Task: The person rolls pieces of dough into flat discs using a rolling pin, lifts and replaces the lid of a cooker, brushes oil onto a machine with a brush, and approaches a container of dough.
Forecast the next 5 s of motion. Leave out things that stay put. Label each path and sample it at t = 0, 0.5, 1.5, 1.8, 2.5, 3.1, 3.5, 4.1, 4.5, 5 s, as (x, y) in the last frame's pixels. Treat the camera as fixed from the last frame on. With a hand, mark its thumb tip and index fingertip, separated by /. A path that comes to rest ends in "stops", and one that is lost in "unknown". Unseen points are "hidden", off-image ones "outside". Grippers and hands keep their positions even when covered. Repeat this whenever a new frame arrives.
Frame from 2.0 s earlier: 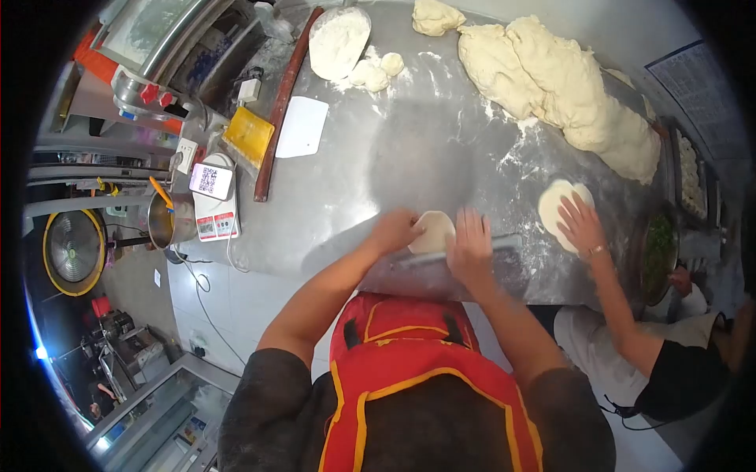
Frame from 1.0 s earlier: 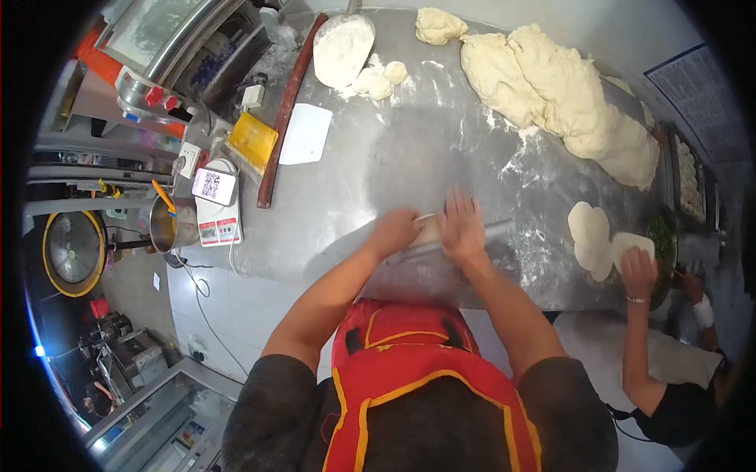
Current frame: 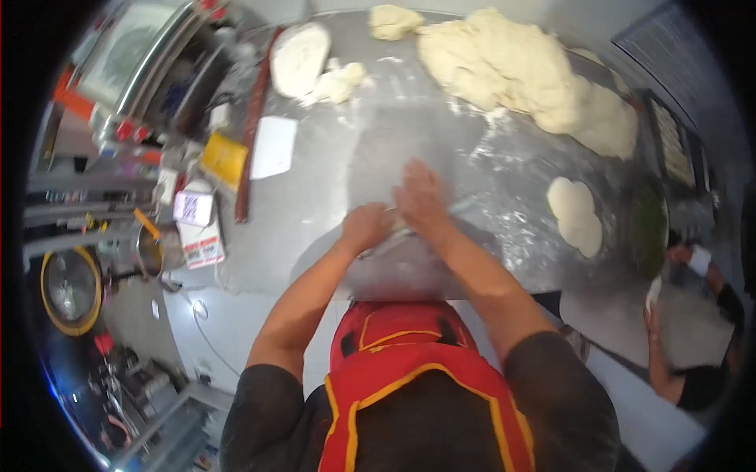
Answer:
grey metal rolling pin: (413, 229) (441, 266) (441, 266) (440, 268) (441, 266) (444, 267) (444, 268) (444, 268) (437, 256) (440, 192)
flat dough disc: (390, 230) (510, 205) (539, 185) stops
small round dough piece: hidden hidden (428, 176) (428, 176) (428, 176) (428, 176) (414, 197) (409, 196) (429, 235) (430, 208)
left hand: (390, 217)/(382, 218) (506, 181)/(508, 170) (350, 89)/(331, 80) (391, 113)/(381, 94) (360, 83)/(368, 76) (431, 163)/(440, 141) (429, 203)/(432, 180) (439, 182)/(427, 151) (416, 237)/(409, 215) (423, 154)/(413, 123)
right hand: (397, 193)/(407, 168) (430, 287)/(433, 258) (428, 287)/(431, 262) (428, 288)/(431, 263) (428, 288)/(432, 263) (430, 288)/(435, 263) (429, 288)/(435, 264) (431, 290)/(435, 263) (455, 268)/(458, 250) (467, 166)/(481, 142)

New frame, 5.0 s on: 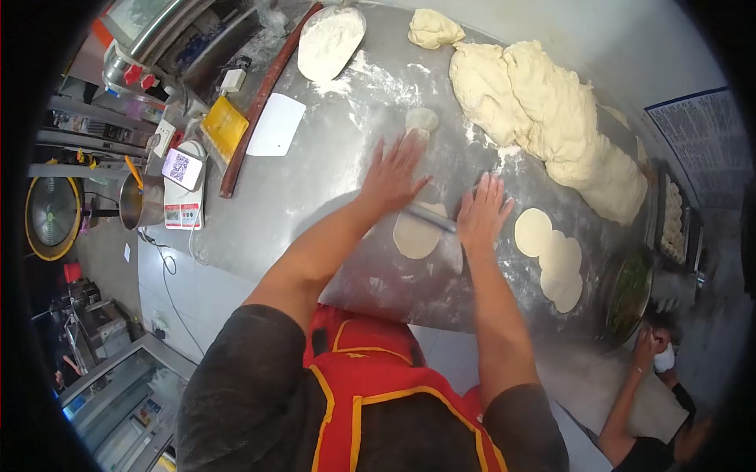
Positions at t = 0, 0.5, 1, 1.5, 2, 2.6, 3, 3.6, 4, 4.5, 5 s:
grey metal rolling pin: (432, 217) (414, 258) (439, 274) (439, 270) (437, 263) (442, 245) (443, 243) (440, 262) (439, 292) stops
small round dough piece: (418, 230) (425, 235) (424, 254) (419, 252) (417, 246) (421, 242) (419, 241) (399, 250) (531, 235) stops
small round dough piece: (417, 135) (417, 135) (417, 135) (417, 135) (417, 135) (417, 135) (417, 135) (417, 135) (417, 135) (415, 209) (423, 209)
left hand: (426, 175)/(424, 140) (416, 235)/(415, 216) (417, 255)/(416, 247) (413, 249)/(408, 245) (415, 242)/(410, 236) (424, 237)/(417, 229) (420, 235)/(412, 230) (418, 242)/(410, 237) (476, 166)/(478, 145) (428, 214)/(436, 196) (454, 208)/(460, 178)
right hand: (467, 197)/(487, 177) (429, 275)/(437, 255) (441, 252)/(462, 235) (437, 246)/(458, 227) (435, 228)/(456, 209) (432, 209)/(449, 188) (430, 214)/(450, 193) (428, 239)/(449, 217) (423, 301)/(438, 277) stops

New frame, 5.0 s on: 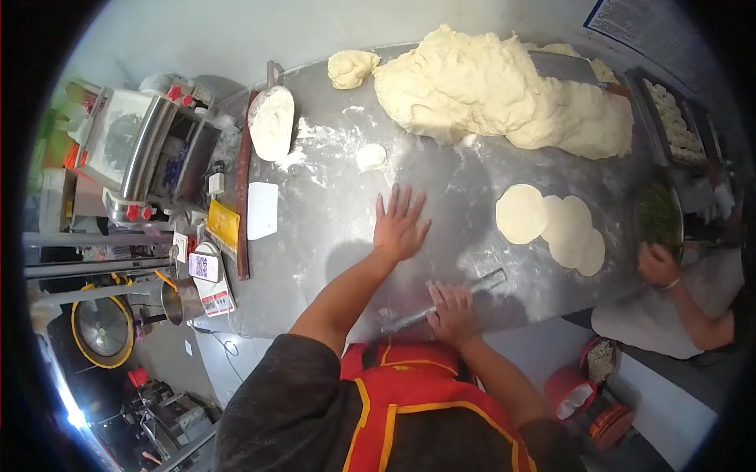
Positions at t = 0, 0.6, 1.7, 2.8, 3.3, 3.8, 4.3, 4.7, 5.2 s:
grey metal rolling pin: (446, 301) (420, 289) (420, 268) (425, 253) (421, 267) (414, 278) (412, 289) (412, 266) (427, 305)
small round dough piece: (399, 234) (405, 270) (412, 243) (413, 270) (404, 272) (398, 264) (392, 267) (387, 278) (517, 210)
left hand: (427, 222)/(421, 192) (388, 282)/(380, 259) (400, 239)/(395, 225) (408, 248)/(405, 243) (398, 254)/(392, 250) (389, 251)/(384, 250) (381, 251)/(379, 245) (383, 266)/(378, 263) (404, 158)/(395, 140)
right hand: (431, 314)/(433, 288) (431, 300)/(433, 282) (435, 282)/(433, 264) (406, 233)/(412, 208) (405, 249)/(410, 224) (405, 257)/(410, 230) (403, 271)/(411, 246) (392, 241)/(403, 215) (418, 317)/(424, 289)

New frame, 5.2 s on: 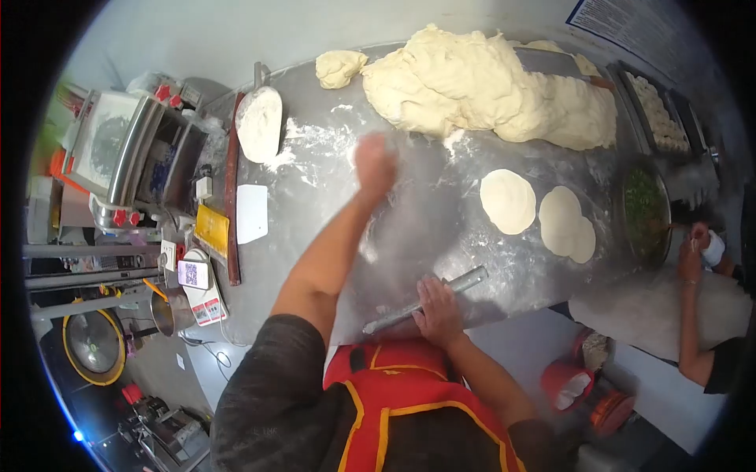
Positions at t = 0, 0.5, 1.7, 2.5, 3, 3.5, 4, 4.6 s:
grey metal rolling pin: (425, 300) (426, 300) (406, 281) (405, 272) (424, 264) (422, 261) stops
small round dough piece: (373, 146) (386, 247) (396, 271) (403, 247) (403, 260) (395, 268) (393, 267) (392, 274)
left hand: (394, 154)/(385, 137) (400, 252)/(400, 228) (375, 288)/(360, 264) (395, 251)/(388, 232) (394, 259)/(390, 254) (391, 254)/(384, 255) (387, 253)/(381, 253) (383, 254)/(377, 252)
right hand: (417, 313)/(422, 284) (415, 314)/(421, 287) (430, 285)/(436, 262) (426, 282)/(421, 263) (404, 236)/(416, 213) (396, 235)/(404, 209) (392, 228)/(399, 203) (384, 233)/(389, 206)

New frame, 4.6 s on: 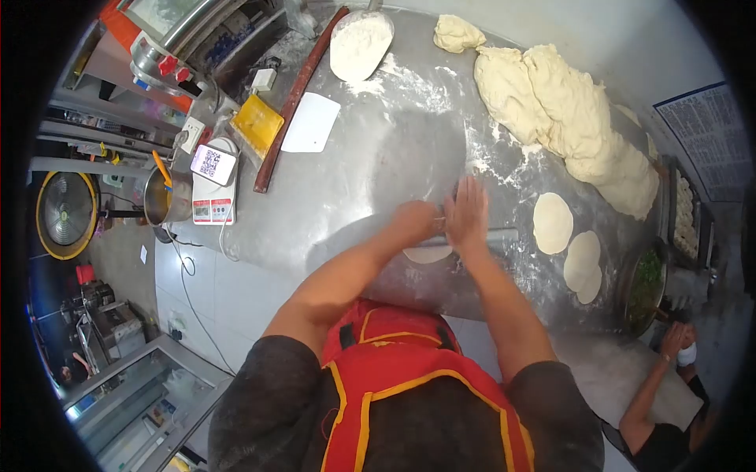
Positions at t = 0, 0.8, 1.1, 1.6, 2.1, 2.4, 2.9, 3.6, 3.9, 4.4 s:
grey metal rolling pin: (458, 238) (452, 288) (454, 270) (467, 118) (466, 118) (466, 118) (466, 118) (466, 118) hidden hidden
small round dough piece: (429, 243) (509, 239) (549, 224) (549, 224) (549, 224) (549, 224) (549, 224) (549, 224) hidden hidden
left hand: (438, 221)/(430, 217) (516, 231)/(515, 225) (406, 181)/(400, 158) (374, 184)/(357, 152) (545, 76)/(546, 44) (543, 93)/(542, 69) (510, 102)/(508, 92) (446, 309)/(441, 285) (361, 394)/(361, 376) (259, 416)/(251, 401)
right hand: (447, 202)/(463, 179) (446, 307)/(457, 281) (452, 281)/(459, 262) (467, 120)/(478, 101) (606, 58)/(626, 44) (572, 92)/(584, 81) (595, 126)/(592, 117) (561, 124)/(570, 104) (403, 224)/(393, 163) (140, 406)/(118, 379)

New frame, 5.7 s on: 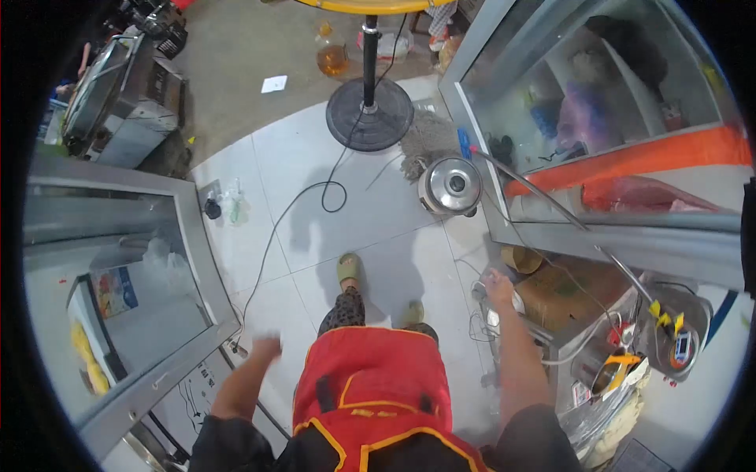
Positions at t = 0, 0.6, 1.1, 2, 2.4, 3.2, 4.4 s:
round steel cooker lid: (452, 185) (450, 182) (475, 191) (472, 257) (470, 251) (469, 269) (452, 181)
left hand: (277, 356)/(274, 348) (297, 384)/(293, 390) (298, 362)/(296, 366) (293, 362)/(290, 366) (296, 362)/(293, 366) (293, 359)/(290, 363) (296, 348)/(292, 353)
right hand: (483, 277)/(490, 268) (452, 183)/(462, 179) (480, 196)/(485, 195) (477, 262)/(482, 265) (475, 255)/(483, 255) (471, 273)/(480, 272) (452, 185)/(461, 179)

